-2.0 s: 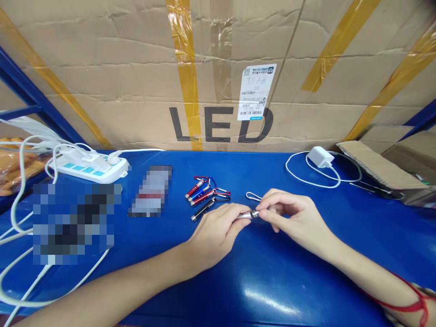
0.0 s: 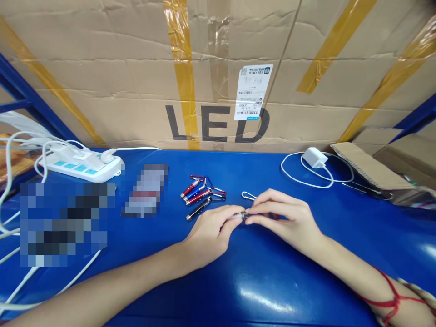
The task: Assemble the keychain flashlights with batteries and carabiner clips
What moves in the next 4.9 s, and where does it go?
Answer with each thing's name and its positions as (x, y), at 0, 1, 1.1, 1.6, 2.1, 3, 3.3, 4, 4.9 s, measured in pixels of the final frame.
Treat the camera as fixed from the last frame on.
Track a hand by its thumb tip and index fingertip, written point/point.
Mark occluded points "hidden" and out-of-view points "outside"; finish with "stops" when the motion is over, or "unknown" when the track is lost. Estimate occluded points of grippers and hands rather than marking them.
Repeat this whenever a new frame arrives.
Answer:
silver flashlight body: (236, 216) (237, 226) (237, 228) (238, 227) (237, 222) (223, 202) (219, 204) (222, 204) (229, 213)
small metal end cap: (245, 215) (249, 228) (249, 229) (247, 227) (250, 222) (231, 195) (224, 195) (225, 197) (234, 208)
silver carabiner clip: (249, 195) (249, 195) (249, 195) (249, 195) (249, 195) (250, 197) (244, 202) (240, 216) (241, 228)
left hand: (238, 216)/(248, 216) (240, 225)/(249, 235) (240, 227)/(247, 234) (240, 224)/(242, 236) (243, 221)/(252, 212) (230, 200)/(234, 203) (234, 201)/(228, 213) (235, 209)/(228, 217) (239, 216)/(233, 223)
right hand: (249, 219)/(247, 215) (255, 223)/(254, 232) (255, 225)/(256, 234) (247, 225)/(263, 236) (245, 225)/(266, 231) (256, 201)/(253, 196) (254, 206)/(250, 207) (248, 221)/(236, 211) (242, 231)/(240, 229)

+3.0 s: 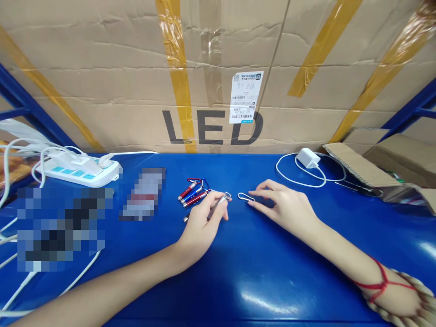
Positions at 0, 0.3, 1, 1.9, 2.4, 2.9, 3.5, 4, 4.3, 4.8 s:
silver flashlight body: (219, 203) (215, 205) (218, 205) (225, 214) (223, 213) (236, 218) (233, 216) (224, 215) (220, 215) (210, 209)
small metal end cap: (227, 196) (219, 196) (221, 197) (229, 208) (227, 207) (241, 215) (237, 213) (230, 211) (227, 211) (217, 203)
silver carabiner clip: (246, 197) (240, 203) (236, 216) (237, 228) (238, 224) (246, 207) (243, 208) (237, 210) (235, 210) (226, 205)
left hand: (226, 201)/(230, 204) (230, 202)/(224, 214) (231, 209)/(224, 217) (234, 216)/(229, 223) (234, 214)/(225, 223) (239, 219)/(236, 234) (237, 215)/(235, 233) (229, 214)/(224, 217) (224, 212)/(217, 211) (216, 206)/(197, 184)
right hand: (251, 201)/(249, 197) (250, 206)/(246, 208) (244, 220)/(232, 211) (238, 230)/(236, 229) (239, 222)/(238, 227) (251, 213)/(243, 208) (247, 215)/(239, 208) (243, 212)/(231, 206) (243, 211)/(233, 206) (245, 214)/(233, 209)

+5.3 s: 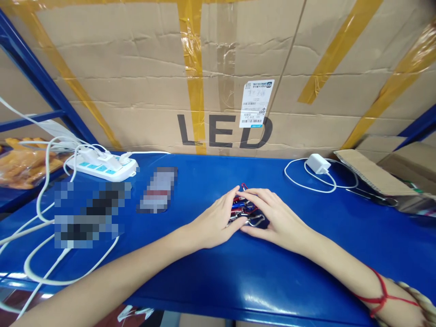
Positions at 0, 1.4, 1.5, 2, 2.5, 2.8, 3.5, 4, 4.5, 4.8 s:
silver flashlight body: (236, 219) (236, 230) (237, 222) (262, 191) (268, 189) (268, 185) stops
bunch of colored keychain flashlights: (242, 207) (238, 203) (240, 201) (262, 187) (265, 185) (271, 186) stops
silver flashlight body: hidden hidden hidden (226, 186) (226, 186) (222, 179) (232, 199) (237, 208) (240, 215) (235, 212)
silver carabiner clip: hidden hidden hidden hidden hidden hidden (325, 227) (285, 213) (253, 213) (245, 209)
small metal end cap: hidden hidden hidden hidden hidden hidden hidden (279, 212) (264, 212) (255, 212)
left hand: (244, 218)/(241, 188) (232, 199)/(233, 185) (234, 200)/(233, 186) (232, 198)/(232, 186) (223, 189)/(225, 182) (226, 195)/(226, 180) (235, 199)/(235, 199) (240, 209)/(241, 207) (250, 220)/(252, 214) (247, 212)/(246, 216)
right hand: (243, 225)/(236, 194) (234, 239)/(221, 211) (236, 226)/(223, 207) (260, 192)/(258, 178) (260, 195)/(265, 188) (275, 205)/(278, 193) (316, 218)/(318, 214) (281, 213)/(273, 205) (256, 212)/(249, 195) (253, 209)/(250, 196)

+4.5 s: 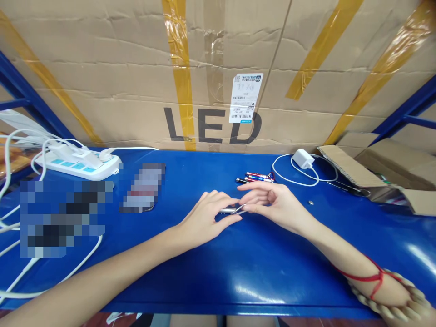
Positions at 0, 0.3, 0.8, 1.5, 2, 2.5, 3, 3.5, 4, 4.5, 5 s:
silver carabiner clip: (241, 209) (233, 205) (231, 206) (234, 205) (243, 208) (236, 209) (236, 211) (237, 211) (237, 216) (237, 211) (237, 199)
small metal end cap: (252, 207) (243, 207) (225, 208) (229, 205) (233, 204) (229, 210) (231, 212) (230, 209) (230, 207) (231, 205) (232, 203)
left hand: (239, 216)/(241, 209) (236, 208)/(235, 212) (237, 211)/(234, 205) (238, 208)/(232, 205) (236, 205)/(241, 210) (230, 199)/(230, 216) (232, 204)/(227, 222) (231, 199)/(225, 219) (231, 206)/(228, 222) (232, 206)/(230, 220) (234, 208)/(236, 209)
right hand: (243, 208)/(238, 190) (240, 204)/(238, 192) (235, 207)/(232, 208) (240, 207)/(238, 207) (241, 207)/(244, 209) (238, 212)/(227, 201) (235, 214)/(233, 218) (235, 218)/(226, 210) (236, 223)/(227, 221) (238, 217)/(229, 214) (243, 208)/(232, 198)

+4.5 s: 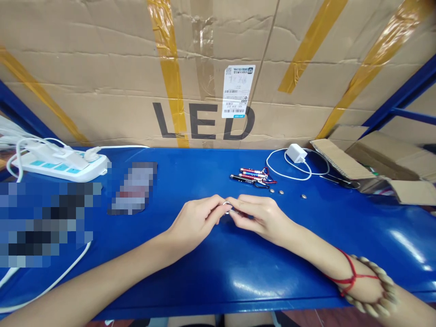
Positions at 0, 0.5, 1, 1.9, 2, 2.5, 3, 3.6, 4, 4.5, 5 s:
silver carabiner clip: (229, 209) (229, 197) (230, 201) (244, 191) (249, 191) stops
small metal end cap: (224, 203) (225, 201) (227, 203) (213, 193) (212, 193) hidden hidden hidden hidden hidden hidden
button cell battery: (304, 196) (304, 196) (304, 196) (304, 196) (304, 196) (303, 195) (261, 196) (235, 207) hidden hidden hidden
left hand: (224, 203)/(224, 218) (227, 206)/(230, 206) (231, 206)/(231, 221) (215, 196)/(217, 194) (212, 194)/(214, 194) (218, 197)/(217, 190) (226, 209)/(230, 209) (228, 212)/(234, 210) (225, 210)/(232, 211) (222, 207)/(227, 207) (222, 208)/(227, 210)
right hand: (231, 214)/(222, 212) (236, 205)/(225, 196) (236, 208)/(223, 196) (249, 187)/(242, 187) (260, 183)/(255, 184) (307, 198)/(301, 199) (264, 197)/(257, 195) (239, 211)/(232, 200) (239, 216)/(228, 210) (255, 190)/(252, 188) (271, 194)/(270, 197)

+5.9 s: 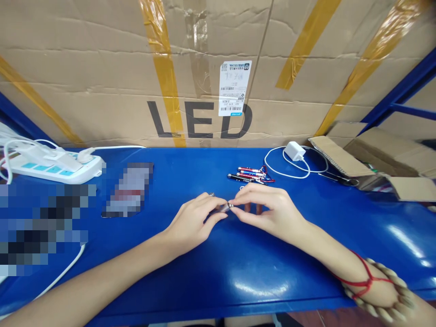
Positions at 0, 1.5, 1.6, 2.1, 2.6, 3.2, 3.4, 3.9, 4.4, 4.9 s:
silver flashlight body: (223, 208) (220, 205) (214, 200) (210, 195) (211, 196) (218, 202) (223, 207) (223, 209) (199, 188) (216, 199)
small metal end cap: hidden hidden hidden hidden hidden hidden hidden hidden (210, 196) (225, 206)
button cell battery: hidden hidden hidden hidden (269, 194) (256, 199) (241, 198) (231, 206) hidden hidden
left hand: (224, 211)/(228, 211) (221, 207)/(222, 205) (217, 201)/(217, 200) (215, 197)/(213, 195) (216, 198)/(214, 195) (220, 205)/(220, 203) (225, 211)/(228, 208) (225, 212)/(230, 208) (204, 187)/(210, 191) (218, 200)/(223, 205)
right hand: (236, 209)/(231, 206) (268, 199)/(262, 198) (265, 201)/(260, 201) (259, 208)/(256, 198) (272, 200)/(271, 193) (260, 200)/(257, 202) (246, 201)/(246, 201) (238, 208)/(236, 209) (239, 200)/(229, 197) (227, 209)/(221, 203)

